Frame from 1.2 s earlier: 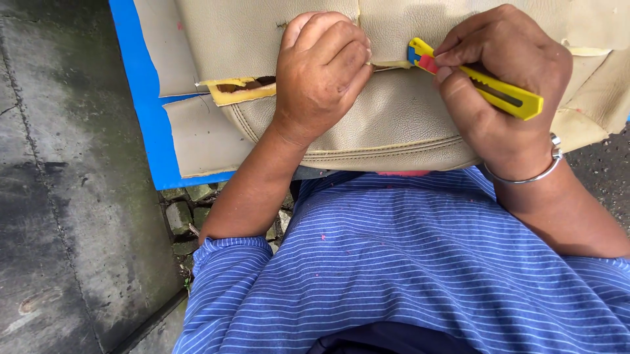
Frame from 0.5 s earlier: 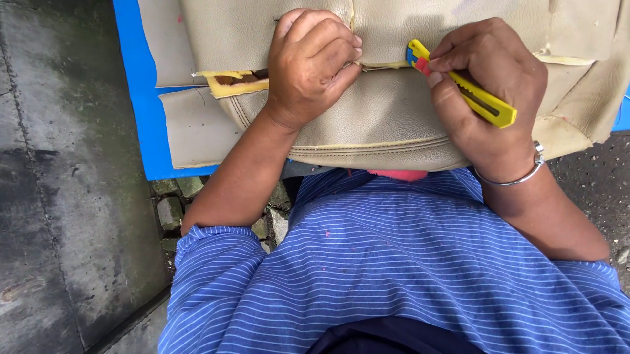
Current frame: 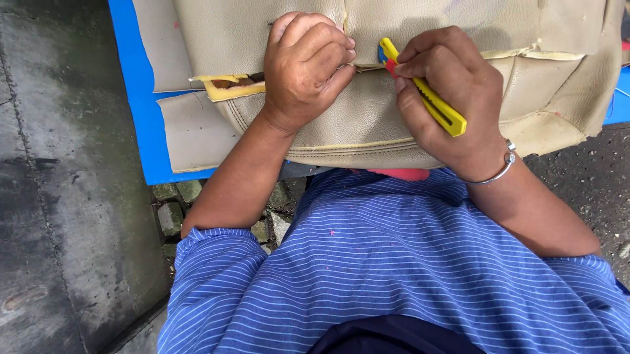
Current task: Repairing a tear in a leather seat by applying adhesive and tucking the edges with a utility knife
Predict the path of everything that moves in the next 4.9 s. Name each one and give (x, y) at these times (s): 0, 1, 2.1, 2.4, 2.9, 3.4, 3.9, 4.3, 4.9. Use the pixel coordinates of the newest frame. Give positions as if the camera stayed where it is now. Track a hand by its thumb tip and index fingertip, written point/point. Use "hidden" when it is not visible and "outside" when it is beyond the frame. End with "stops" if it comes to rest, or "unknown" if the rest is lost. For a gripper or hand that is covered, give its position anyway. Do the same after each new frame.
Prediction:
yellow utility knife: (423, 88) (495, 85) (580, 78) (563, 79) (588, 95) (599, 90) (565, 79) (566, 80) (582, 91)
beige leather seat cover: (381, 67) (385, 59) (391, 41) (390, 44) (392, 44) (402, 39) (394, 43) (397, 44) (400, 44)
left hand: (354, 48)/(347, 59) (356, 44)/(352, 57) (455, 27)/(444, 48) (450, 28)/(441, 50) (448, 29)/(438, 50) (532, 7)/(512, 28) (499, 25)/(487, 46) (501, 22)/(487, 46) (466, 21)/(460, 38)
right hand: (404, 75)/(407, 75) (472, 69)/(478, 72) (544, 53)/(551, 64) (542, 58)/(539, 68) (562, 68)/(560, 79) (568, 61)/(584, 72) (547, 60)/(554, 64) (544, 57)/(550, 66) (547, 68)/(553, 73)

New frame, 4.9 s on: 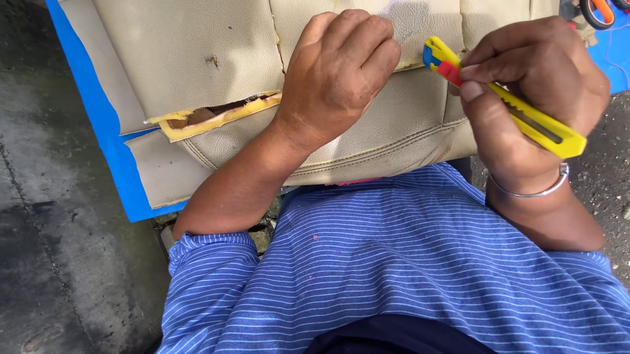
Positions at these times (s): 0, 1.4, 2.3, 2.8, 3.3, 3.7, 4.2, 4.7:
yellow utility knife: (503, 98) (436, 96) (483, 123) (409, 108) (432, 106) (344, 109) (370, 105) (402, 89)
beige leather seat cover: (328, 71) (328, 77) (329, 79) (327, 84) (331, 84) (327, 85) stops
left hand: (386, 41)/(382, 59) (354, 55)/(344, 70) (322, 66)/(315, 62) (322, 59)/(313, 74) (330, 74)/(306, 61) (298, 68)/(286, 70) (290, 65)/(287, 75) (267, 92)/(245, 55)
right hand: (467, 80)/(475, 82) (411, 80)/(410, 85) (450, 104)/(455, 96) (378, 86)/(384, 92) (402, 86)/(407, 90) (324, 94)/(323, 95) (348, 88)/(349, 92) (359, 74)/(366, 68)

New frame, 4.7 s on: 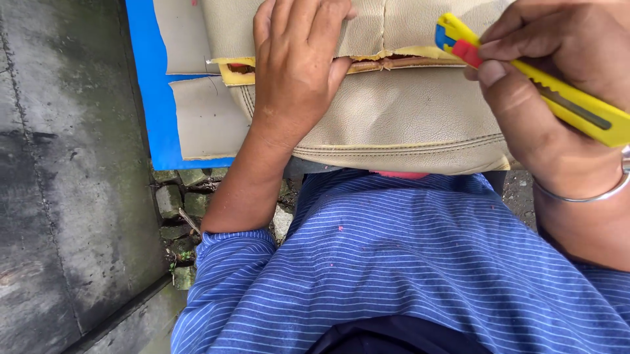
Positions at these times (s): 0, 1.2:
yellow utility knife: (534, 81) (478, 49)
left hand: (349, 61)/(350, 12) (361, 49)/(358, 41)
right hand: (487, 57)/(495, 51) (429, 16)/(425, 51)

